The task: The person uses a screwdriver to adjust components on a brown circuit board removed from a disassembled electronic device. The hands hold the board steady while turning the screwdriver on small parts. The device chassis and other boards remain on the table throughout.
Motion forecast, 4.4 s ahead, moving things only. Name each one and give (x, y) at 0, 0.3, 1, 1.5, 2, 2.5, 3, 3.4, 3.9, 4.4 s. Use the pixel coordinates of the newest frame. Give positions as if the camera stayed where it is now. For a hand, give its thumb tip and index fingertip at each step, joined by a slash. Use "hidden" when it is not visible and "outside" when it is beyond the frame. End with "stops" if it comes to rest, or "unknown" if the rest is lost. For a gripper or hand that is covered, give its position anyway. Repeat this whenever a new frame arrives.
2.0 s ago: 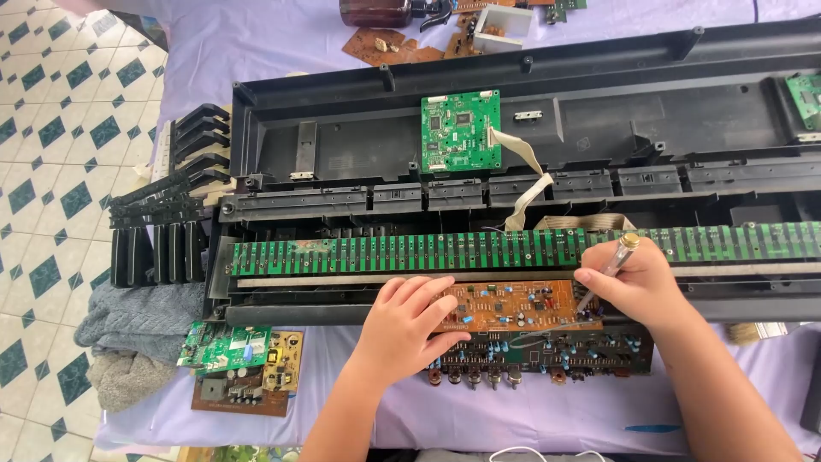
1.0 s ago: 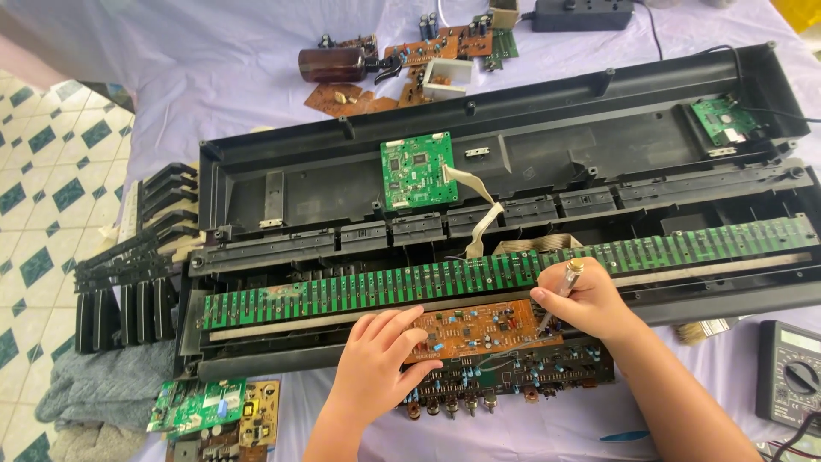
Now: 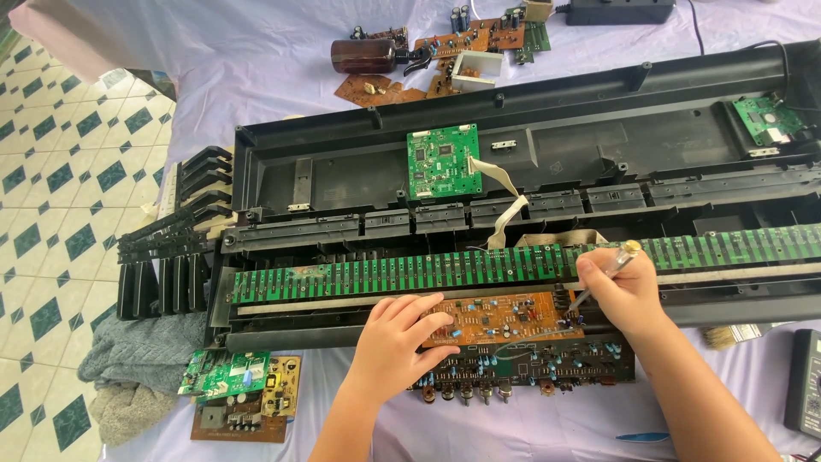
right hand: (581, 261)/(589, 291) (573, 262)/(604, 291) (569, 267)/(603, 291) (573, 266)/(574, 288) (573, 262)/(597, 293) (570, 265)/(591, 296) (578, 260)/(593, 292) (580, 262)/(596, 294) (583, 256)/(606, 288) (579, 259)/(596, 290)

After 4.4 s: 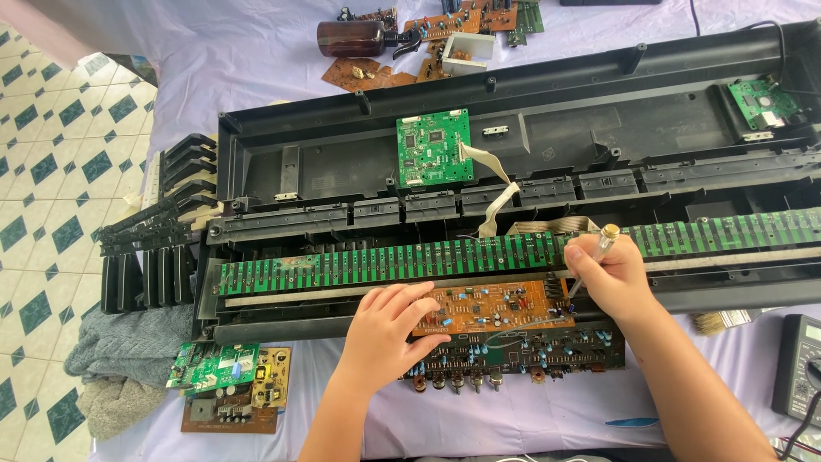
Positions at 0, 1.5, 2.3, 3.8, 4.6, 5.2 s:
right hand: (570, 247)/(587, 279) (573, 246)/(594, 276) (559, 253)/(596, 277) (570, 260)/(581, 290) (559, 267)/(573, 295) (557, 264)/(553, 281)

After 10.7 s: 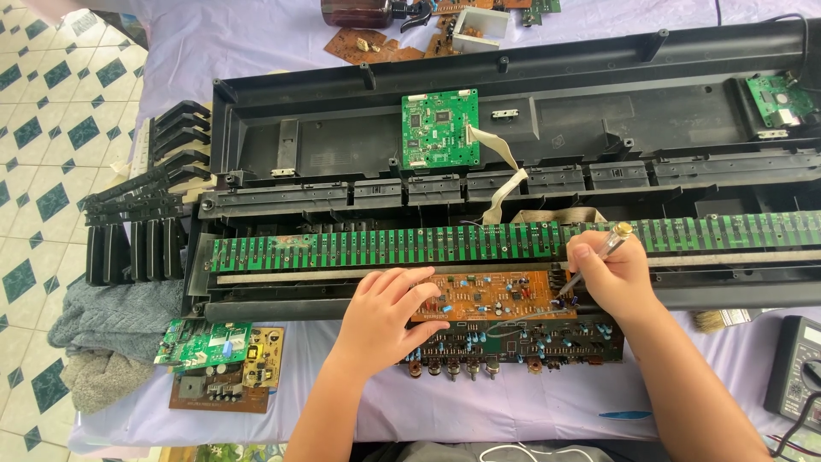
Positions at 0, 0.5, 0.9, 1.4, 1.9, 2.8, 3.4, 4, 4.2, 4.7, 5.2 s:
clear-handled screwdriver with gold cap: (595, 259) (599, 257) (601, 257) (606, 251) stops
right hand: (574, 240)/(572, 271) (580, 236)/(574, 271) (581, 235)/(576, 272) (587, 225)/(581, 263) (589, 222)/(584, 263) (584, 230)/(585, 267) (590, 222)/(589, 264) (586, 224)/(585, 265) stops

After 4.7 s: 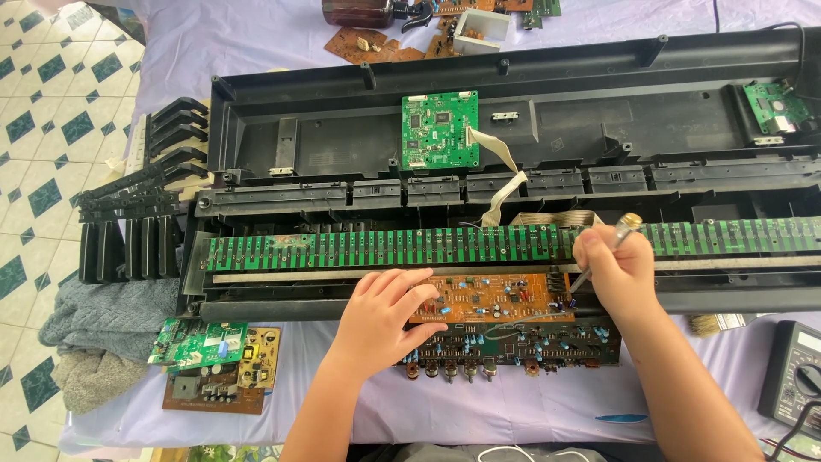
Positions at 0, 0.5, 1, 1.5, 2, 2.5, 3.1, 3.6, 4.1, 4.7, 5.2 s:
clear-handled screwdriver with gold cap: (604, 253) (605, 255) (602, 253) (612, 253) (610, 254) (616, 262) (597, 310) (613, 293) (597, 288) stops
right hand: (583, 227)/(583, 268) (584, 230)/(581, 268) (584, 227)/(581, 269) (595, 227)/(590, 266) (589, 227)/(587, 266) (602, 236)/(588, 271) (566, 291)/(568, 304) (596, 274)/(581, 285) (563, 270)/(565, 292) (570, 273)/(571, 293) (575, 274)/(584, 301)

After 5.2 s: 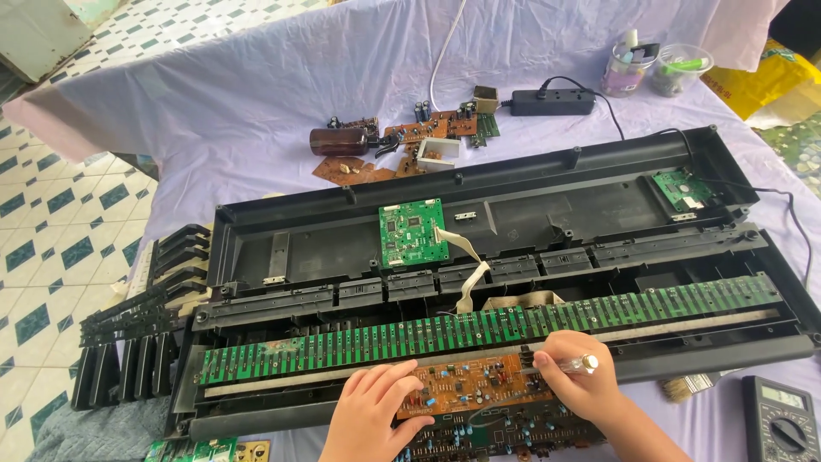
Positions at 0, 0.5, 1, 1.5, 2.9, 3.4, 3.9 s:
clear-handled screwdriver with gold cap: (564, 366) (563, 363) (556, 366) (556, 366) (559, 364) (544, 379) (543, 385)
right hand: (539, 352)/(553, 377) (539, 350)/(539, 372) (536, 354)/(539, 377) (535, 352)/(537, 374) (534, 355)/(530, 372) (519, 369)/(525, 385) (517, 377)/(522, 382)

